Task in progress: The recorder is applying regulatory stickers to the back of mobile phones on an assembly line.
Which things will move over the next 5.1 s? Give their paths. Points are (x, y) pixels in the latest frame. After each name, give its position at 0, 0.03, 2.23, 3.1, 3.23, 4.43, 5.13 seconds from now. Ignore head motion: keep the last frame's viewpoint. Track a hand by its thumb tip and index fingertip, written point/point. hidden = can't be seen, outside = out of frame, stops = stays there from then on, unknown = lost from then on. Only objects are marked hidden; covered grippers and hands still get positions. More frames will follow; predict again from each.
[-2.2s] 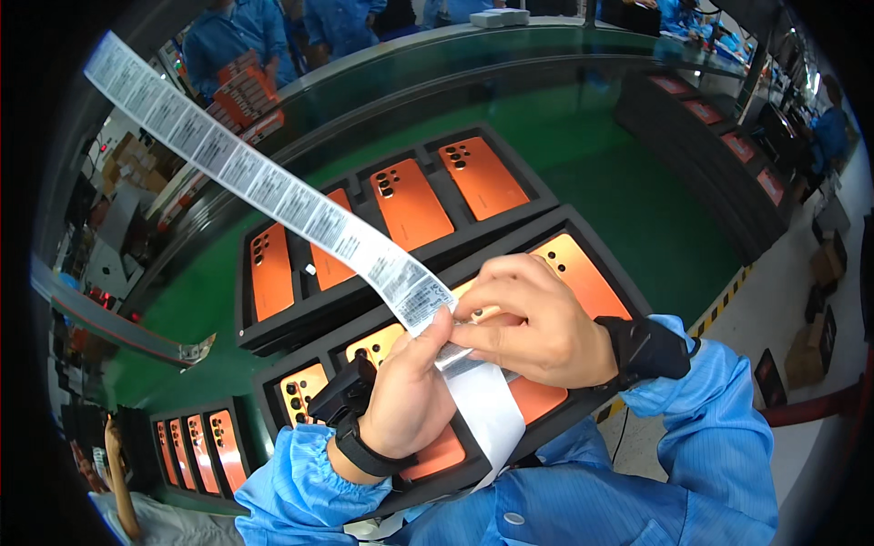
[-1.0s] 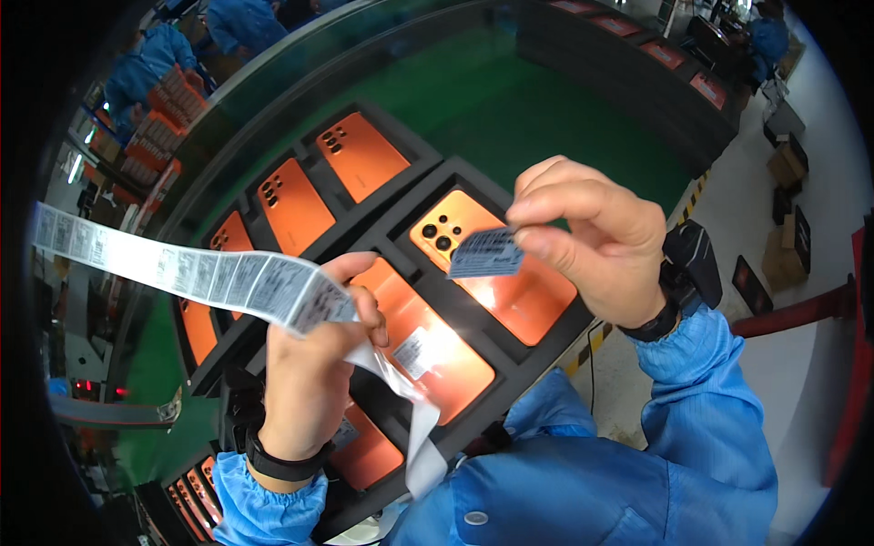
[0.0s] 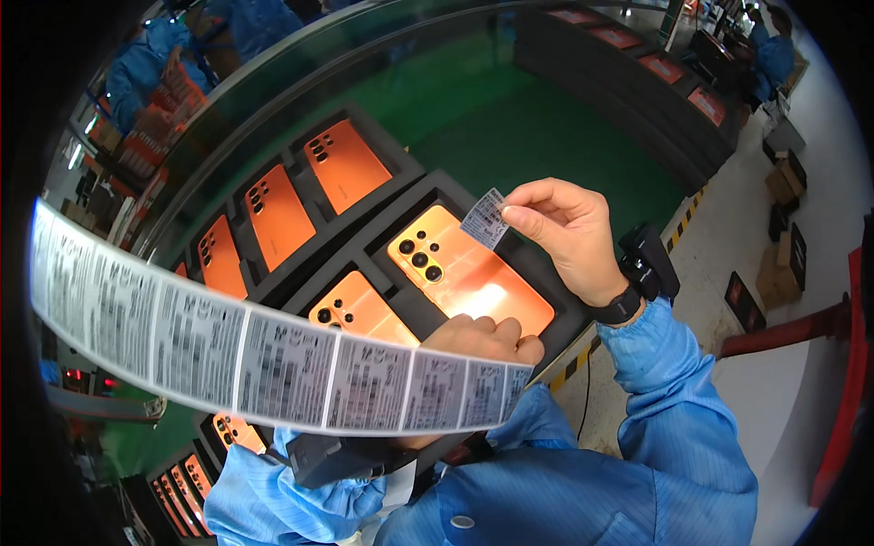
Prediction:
long white strip of regulatory stickers: (287, 369) (286, 377) hidden (241, 228) (239, 230) (68, 401) (136, 437)
black foam tray of orange phones: (257, 239) (257, 239) (257, 239) (257, 239) (257, 239) (258, 245) (246, 406)
small printed regulatory sticker: (486, 218) (489, 218) (476, 299) (474, 296) (474, 296) (474, 296) hidden
right hand: (508, 216)/(503, 204) (509, 215)/(504, 205) (472, 288)/(479, 282) (469, 272)/(445, 243) (477, 259)/(441, 233) (314, 293)/(286, 268) (442, 433)/(382, 436)

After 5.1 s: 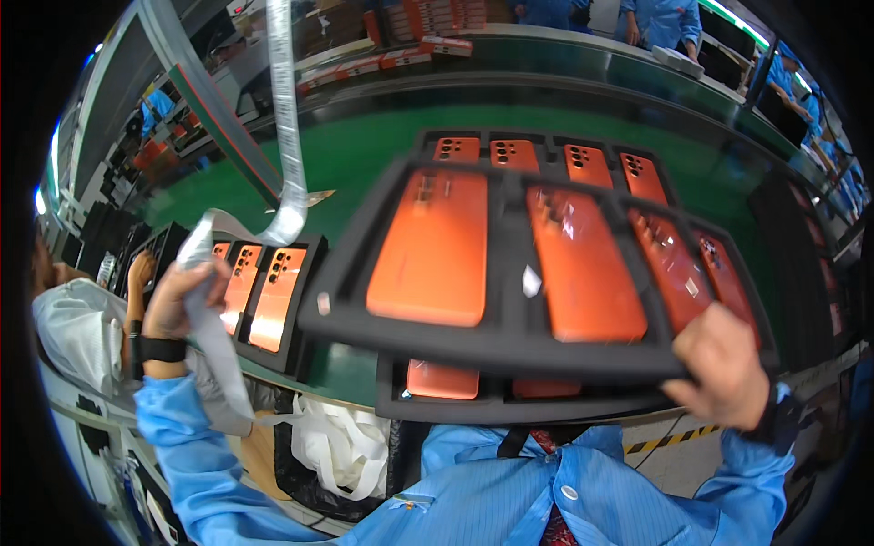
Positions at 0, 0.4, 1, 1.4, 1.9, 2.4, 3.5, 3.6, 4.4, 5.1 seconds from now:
long white strip of regulatory stickers: (292, 191) (356, 192) (351, 174) (365, 191) (358, 207) (311, 198) (482, 145) (452, 119) (458, 164) (399, 154)
black foam tray of orange phones: (526, 266) (592, 315) (592, 318) (585, 310) stops
small printed regulatory sticker: hidden hidden hidden (364, 359) (378, 356) (424, 305) (547, 243) (569, 232) (464, 393) (447, 333)
left hand: (206, 263)/(222, 267) (394, 317)/(382, 298) (344, 337)/(363, 305) (395, 379)/(421, 348) (361, 310)/(406, 301) (341, 314)/(363, 285) (439, 389)/(433, 382) (448, 388)/(442, 382) (454, 292)/(463, 279) (447, 202)/(445, 212)
right hand: (674, 378)/(675, 349) (629, 416)/(636, 393) (614, 387)/(619, 367) (387, 361)/(371, 320) (412, 349)/(389, 325) (460, 314)/(434, 258) (574, 235)/(569, 228) (586, 233)/(584, 229) (488, 368)/(488, 359) (457, 320)/(466, 314)

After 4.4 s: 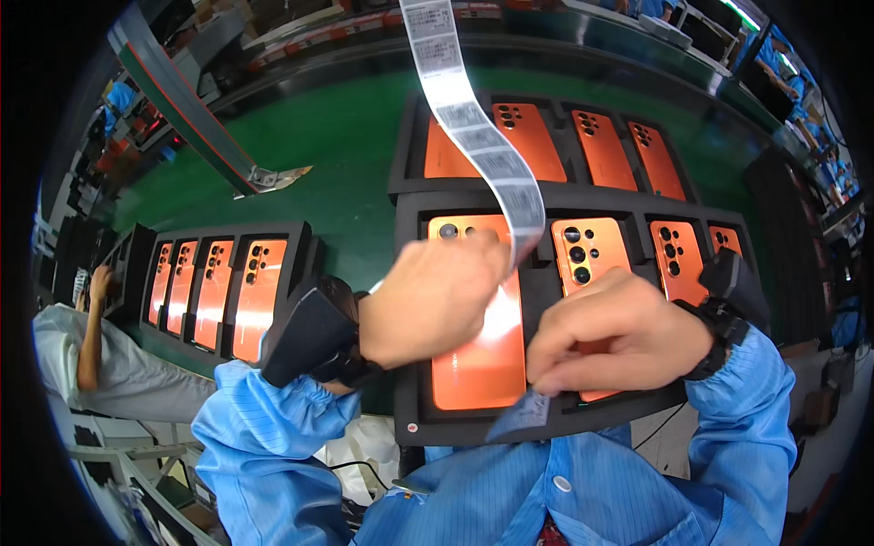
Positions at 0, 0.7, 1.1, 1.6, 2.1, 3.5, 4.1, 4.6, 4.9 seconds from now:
long white strip of regulatory stickers: (471, 130) (400, 118) (400, 118) (402, 119) (381, 119) (433, 118) (425, 48) (393, 91) (411, 108)
small printed regulatory sticker: (520, 415) (472, 332) (472, 332) (473, 332) (464, 326) hidden hidden hidden hidden
small printed regulatory sticker: hidden hidden hidden hidden hidden (463, 367) (659, 346) (705, 279) (696, 258)
left hand: (472, 281)/(482, 266) (462, 175)/(459, 187) (464, 177)/(461, 187) (462, 178)/(459, 187) (452, 178)/(450, 187) (445, 300)/(503, 276) (563, 333)/(574, 259) (558, 391)/(582, 365) (554, 393)/(575, 372)
right hand: (546, 383)/(544, 372) (482, 316)/(491, 308) (485, 315)/(491, 310) (485, 317)/(493, 312) (469, 330)/(482, 294) (511, 368)/(489, 348) (669, 340)/(698, 322) (717, 278)/(735, 262) (713, 268)/(728, 255)

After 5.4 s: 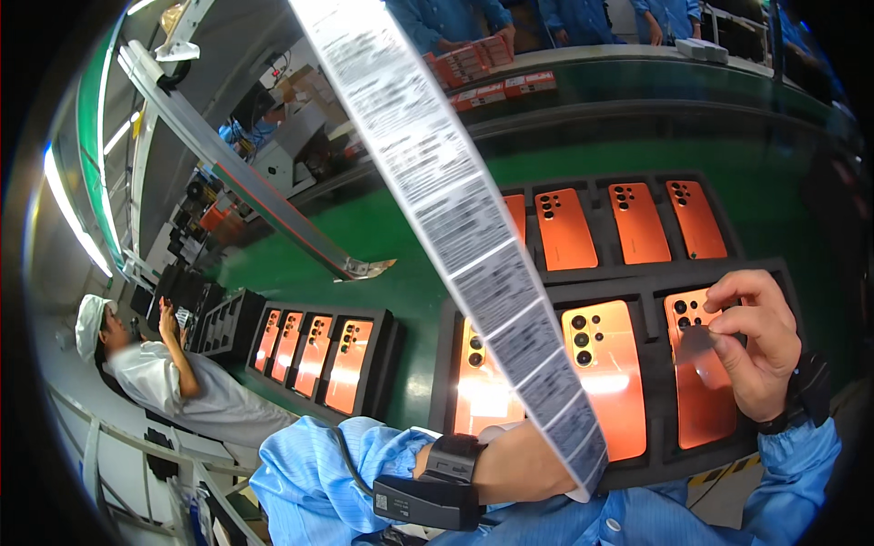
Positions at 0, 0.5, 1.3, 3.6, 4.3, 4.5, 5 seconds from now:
long white strip of regulatory stickers: (464, 232) (588, 232) (492, 214) (492, 205) (443, 198) (524, 128) (578, 166)
small printed regulatory sticker: (694, 343) (680, 402) (591, 397) stops
small printed regulatory sticker: hidden hidden hidden hidden (580, 393) (574, 396) (617, 462)
left hand: (565, 458)/(582, 444) (577, 384)/(593, 363) (556, 256)/(553, 265) (554, 385)/(587, 336) (570, 346)/(612, 331) (568, 345)/(616, 346) (607, 365)/(656, 333)
right hand: (710, 335)/(714, 323) (697, 379)/(689, 368) (598, 385)/(607, 383) (585, 380)/(586, 326) (609, 390)/(606, 380) (612, 397)/(615, 388) (665, 445)/(668, 432)

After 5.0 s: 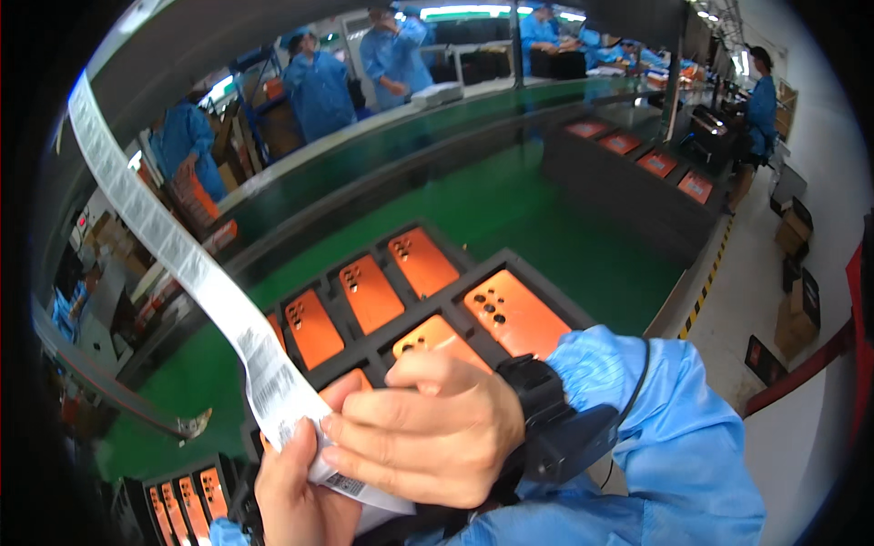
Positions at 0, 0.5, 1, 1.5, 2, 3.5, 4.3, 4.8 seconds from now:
long white strip of regulatory stickers: (218, 300) (290, 328) (246, 339) (320, 360) (318, 252) (313, 272) (312, 269) (253, 268)
small printed regulatory sticker: (341, 479) (455, 322) (480, 309) (495, 309) (459, 391) stops
left hand: (294, 416)/(339, 380) (458, 432)/(455, 421) (484, 457)/(480, 446) (475, 412)/(475, 403) (395, 306)/(397, 317) (391, 304)/(393, 317) (396, 300)/(399, 310) (354, 328)/(373, 283)
right hand: (374, 456)/(346, 446) (492, 320)/(483, 281) (490, 314)/(492, 299) (516, 292)/(504, 285) (468, 387)/(468, 383) (462, 385)/(465, 379) (457, 395)/(399, 338) (434, 332)/(410, 302)

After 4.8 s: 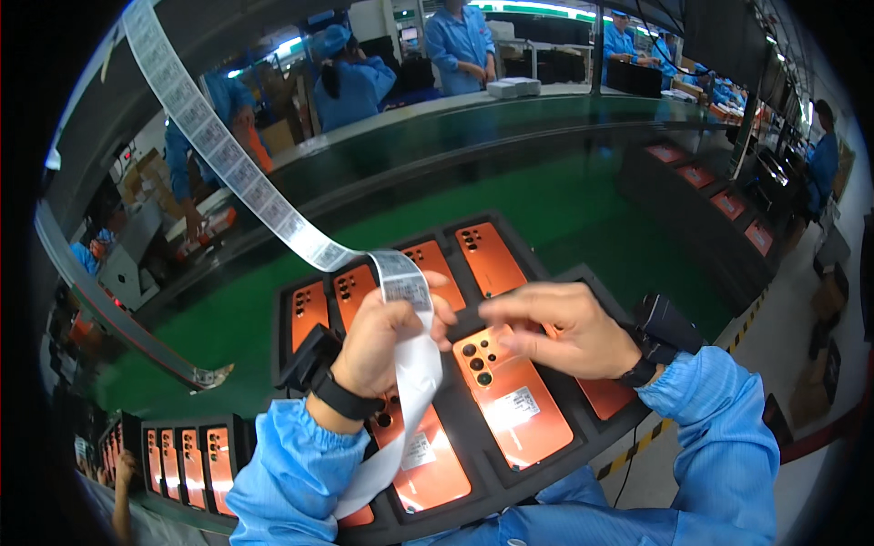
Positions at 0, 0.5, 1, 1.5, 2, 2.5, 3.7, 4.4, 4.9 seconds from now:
long white strip of regulatory stickers: (307, 243) (292, 247) (313, 235) (374, 248) (338, 239) (369, 308) (423, 227) (431, 239) (427, 230)
small printed regulatory sticker: hidden (446, 362) (448, 406) (619, 313) (643, 307) (646, 304) (588, 364) stops
left hand: (414, 325)/(440, 280) (436, 313)/(469, 297) (438, 348)/(476, 322) (539, 354)/(519, 301) (587, 424)/(590, 411) (591, 413)/(591, 403) (508, 275)/(504, 279) stops
right hand: (505, 346)/(485, 311) (472, 354)/(454, 341) (488, 389)/(468, 374) (635, 313)/(644, 278) (657, 302)/(663, 292) (665, 297)/(664, 291) (589, 353)/(593, 351) (584, 353)/(586, 352) (583, 354)/(585, 353)

